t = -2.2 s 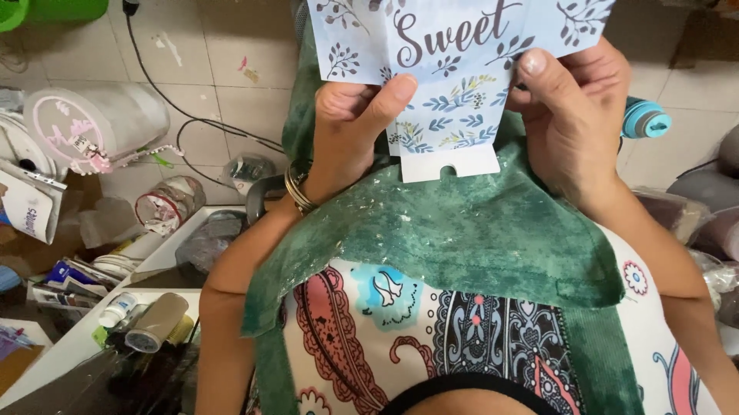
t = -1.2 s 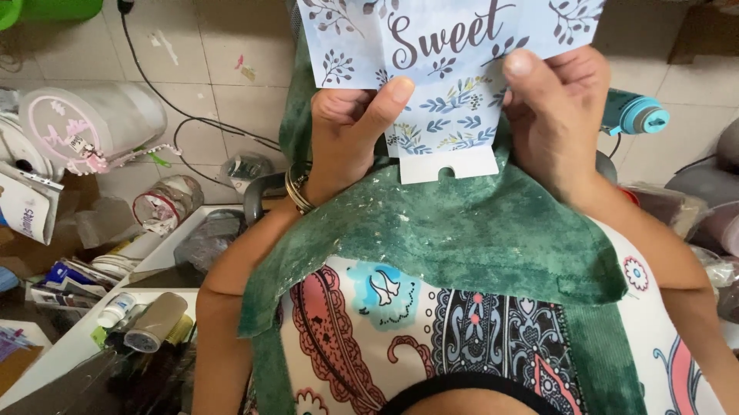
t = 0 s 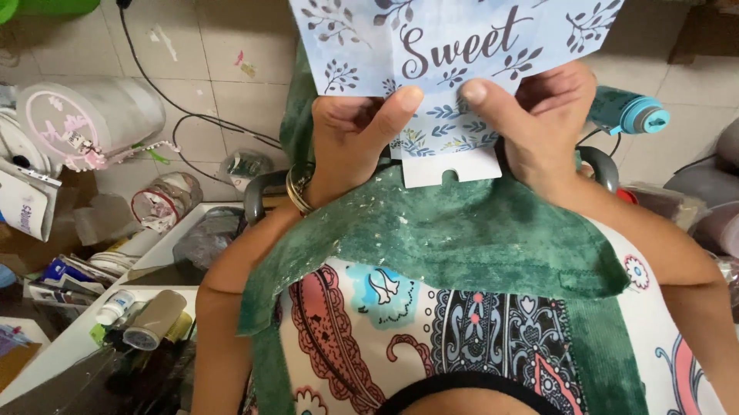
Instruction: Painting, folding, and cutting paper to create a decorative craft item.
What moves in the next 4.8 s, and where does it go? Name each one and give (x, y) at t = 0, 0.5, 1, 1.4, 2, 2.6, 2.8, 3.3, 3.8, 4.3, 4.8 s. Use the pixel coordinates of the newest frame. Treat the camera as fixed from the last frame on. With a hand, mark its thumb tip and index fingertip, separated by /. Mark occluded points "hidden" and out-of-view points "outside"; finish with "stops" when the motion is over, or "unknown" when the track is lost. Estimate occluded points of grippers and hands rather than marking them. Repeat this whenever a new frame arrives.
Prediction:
blue floral "Sweet" paper box template: (453, 71) (450, 77) (450, 80) (445, 73) (456, 96) (463, 105) (464, 105) (464, 109) (463, 89) (473, 106) (469, 108)
left hand: (406, 102)/(406, 122) (401, 107)/(406, 121) (381, 105)/(388, 118) (379, 106)/(397, 98) (421, 132)/(412, 137) (418, 128)/(416, 131) (415, 132)/(425, 126) (423, 139)/(417, 142) (414, 126)/(410, 135) (391, 120)/outside (432, 80)/(412, 78)
right hand: (480, 95)/(497, 69) (500, 93)/(501, 86) (534, 90)/(506, 73) (668, 46)/(617, 72) (463, 25)/(521, 11) (502, 68)/(507, 28) (506, 65)/(510, 37) (484, 57)/(509, 49) (530, 82)/(562, 6) (528, 67)/(551, 50) (605, 7)/outside

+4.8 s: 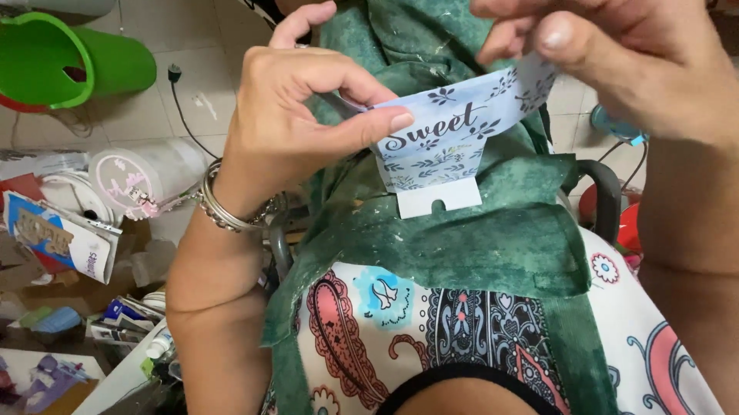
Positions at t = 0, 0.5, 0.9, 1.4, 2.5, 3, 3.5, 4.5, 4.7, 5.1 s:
blue floral "Sweet" paper box template: (436, 136) (430, 131) (429, 137) (425, 140) (416, 114) (418, 130) (404, 150) (417, 131) (420, 124) (425, 130)
left hand: (401, 117)/(384, 117) (390, 118)/(370, 118) (391, 124)/(368, 122) (384, 132)/(375, 113) (377, 127)/(367, 76) (389, 110)/(372, 97) (371, 118)/(372, 118) (375, 107)/(389, 96) (379, 129)/(384, 85) (386, 126)/(392, 59)
right hand: (537, 46)/(495, 24) (475, 113)/(502, 9) (467, 92)/(507, 16) (475, 83)/(496, 15) (463, 130)/(476, 30) (409, 108)/outside (371, 99)/(415, 73) (395, 130)/(426, 55) (407, 113)/(444, 65) (422, 82)/(456, 62)

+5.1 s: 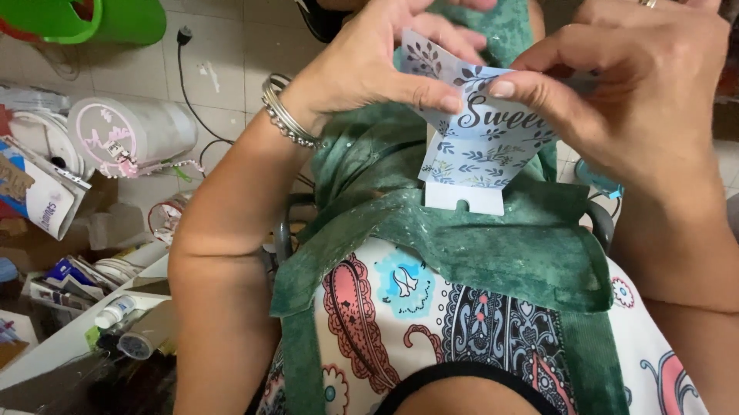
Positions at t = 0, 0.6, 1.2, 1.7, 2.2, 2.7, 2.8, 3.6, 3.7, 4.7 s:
blue floral "Sweet" paper box template: (485, 124) (483, 31) (383, 8) outside outside outside outside outside outside outside
black and green scissors: hidden hidden hidden outside outside (680, 4) (644, 37) (490, 75) (494, 68) (500, 45)
left hand: (449, 113)/(472, 46) (435, 264)/(476, 131) (385, 88)/(391, 94) (423, 44)/(430, 5) outside outside outside (416, 1)/outside (417, 1)/outside (423, 1)/outside
right hand: (491, 76)/(531, 63) (475, 82)/(487, 75) (662, 38)/outside outside outside (626, 70)/outside (591, 100)/(618, 38) (466, 148)/(468, 92) (469, 142)/(467, 85) (471, 126)/(472, 70)

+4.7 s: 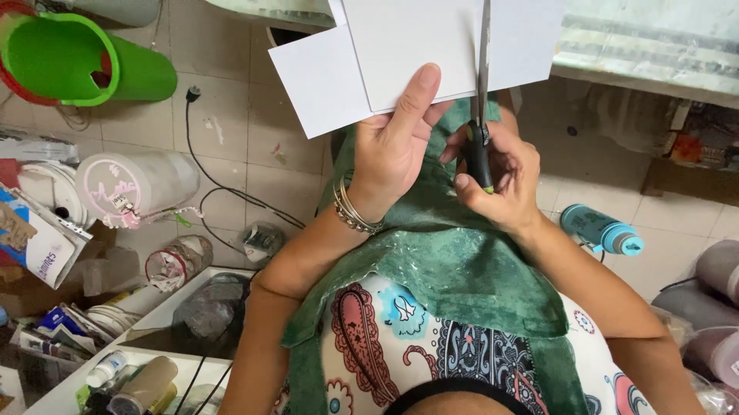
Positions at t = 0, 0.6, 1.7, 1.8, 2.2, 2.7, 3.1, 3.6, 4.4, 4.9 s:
blue floral "Sweet" paper box template: (410, 46) (413, 41) (426, 41) (426, 41) (429, 41) (429, 39) (417, 15) outside (348, 4) (336, 15)
black and green scissors: (480, 121) (485, 115) (497, 103) (498, 103) (499, 102) (499, 101) (488, 90) (482, 87) (510, 17) (519, 56)
left hand: (422, 95)/(430, 72) (428, 88)/(437, 64) (449, 86)/(456, 69) (447, 86)/(457, 74) (449, 87)/(459, 72) (448, 84)/(456, 66) (432, 76)/(444, 43) (420, 73)/(432, 42) (386, 89)/(375, 31) (377, 91)/(347, 20)
right hand: (460, 182)/(459, 139) (461, 174)/(461, 133) (471, 161)/(468, 111) (471, 161)/(467, 111) (473, 155)/(471, 106) (472, 149)/(469, 103) (461, 138)/(463, 103) (461, 135)/(461, 107) (491, 85)/(517, 21) (506, 88)/(554, 2)

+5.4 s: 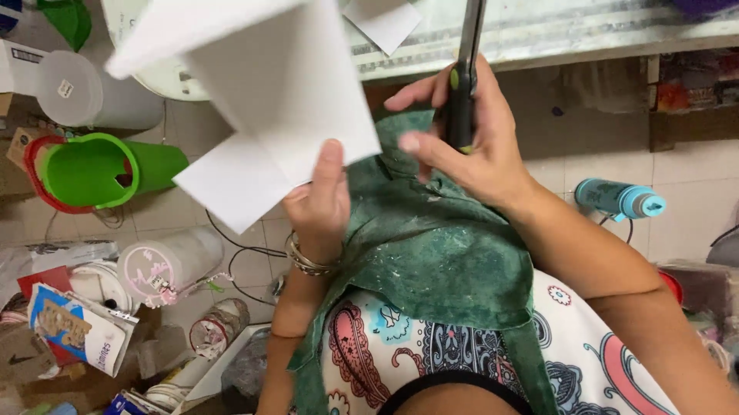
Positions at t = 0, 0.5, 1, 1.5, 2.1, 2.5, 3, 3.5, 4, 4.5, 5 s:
blue floral "Sweet" paper box template: (283, 86) (371, 91) (348, 86) (378, 94) (401, 95) (369, 117) (407, 121) (390, 132) (377, 114) (407, 164) (360, 154)
black and green scissors: (464, 75) (510, 80) (550, 87) (489, 94) (526, 55) (470, 67) (470, 81) (488, 79) (522, 80) (405, 83) (537, 132)
left hand: (336, 155)/(335, 146) (375, 171)/(358, 141) (343, 154)/(342, 148) (365, 162)/(360, 139) (268, 147)/(257, 87) (194, 135)/(163, 115) (342, 129)/(368, 100) (352, 141)/(357, 118) (383, 175)/(389, 153) (376, 180)/(370, 146) (342, 160)/(347, 150)
right hand: (407, 144)/(445, 100) (431, 140)/(474, 111) (456, 122)/(506, 103) (421, 152)/(459, 117) (461, 137)/(499, 97) (447, 155)/(465, 111) (446, 156)/(461, 119) (456, 147)/(477, 108) (464, 113)/(497, 81) (443, 122)/(437, 105) (501, 170)/(506, 131)

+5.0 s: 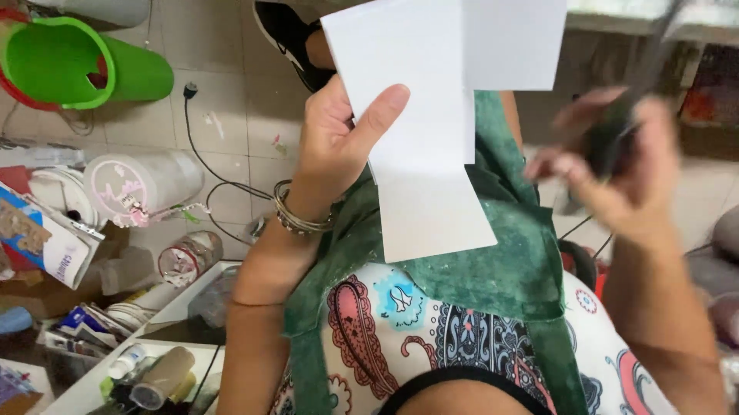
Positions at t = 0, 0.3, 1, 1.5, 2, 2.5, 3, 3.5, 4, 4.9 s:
blue floral "Sweet" paper box template: (418, 98) (386, 98) (368, 103) (392, 108) (406, 111) (404, 112) (405, 109) (413, 111) (411, 107) (397, 93)
black and green scissors: (624, 113) (507, 146) (484, 150) (479, 120) (489, 104) (493, 95) (495, 109) (499, 106) (499, 103) (481, 78)
left hand: (395, 102)/(400, 90) (365, 93)/(363, 88) (345, 94)/(349, 80) (371, 101)/(375, 82) (383, 105)/(392, 84) (380, 110)/(389, 93) (380, 108)/(387, 94) (387, 109)/(396, 99) (384, 106)/(396, 92) (364, 85)/(377, 63)
right hand: (561, 151)/(587, 105) (494, 184)/(486, 136) (485, 204)/(474, 144) (473, 183)/(463, 122) (483, 194)/(458, 120) (485, 177)/(478, 122) (495, 180)/(479, 122) (504, 173)/(488, 120) (504, 167)/(491, 123) (483, 132)/(482, 108)

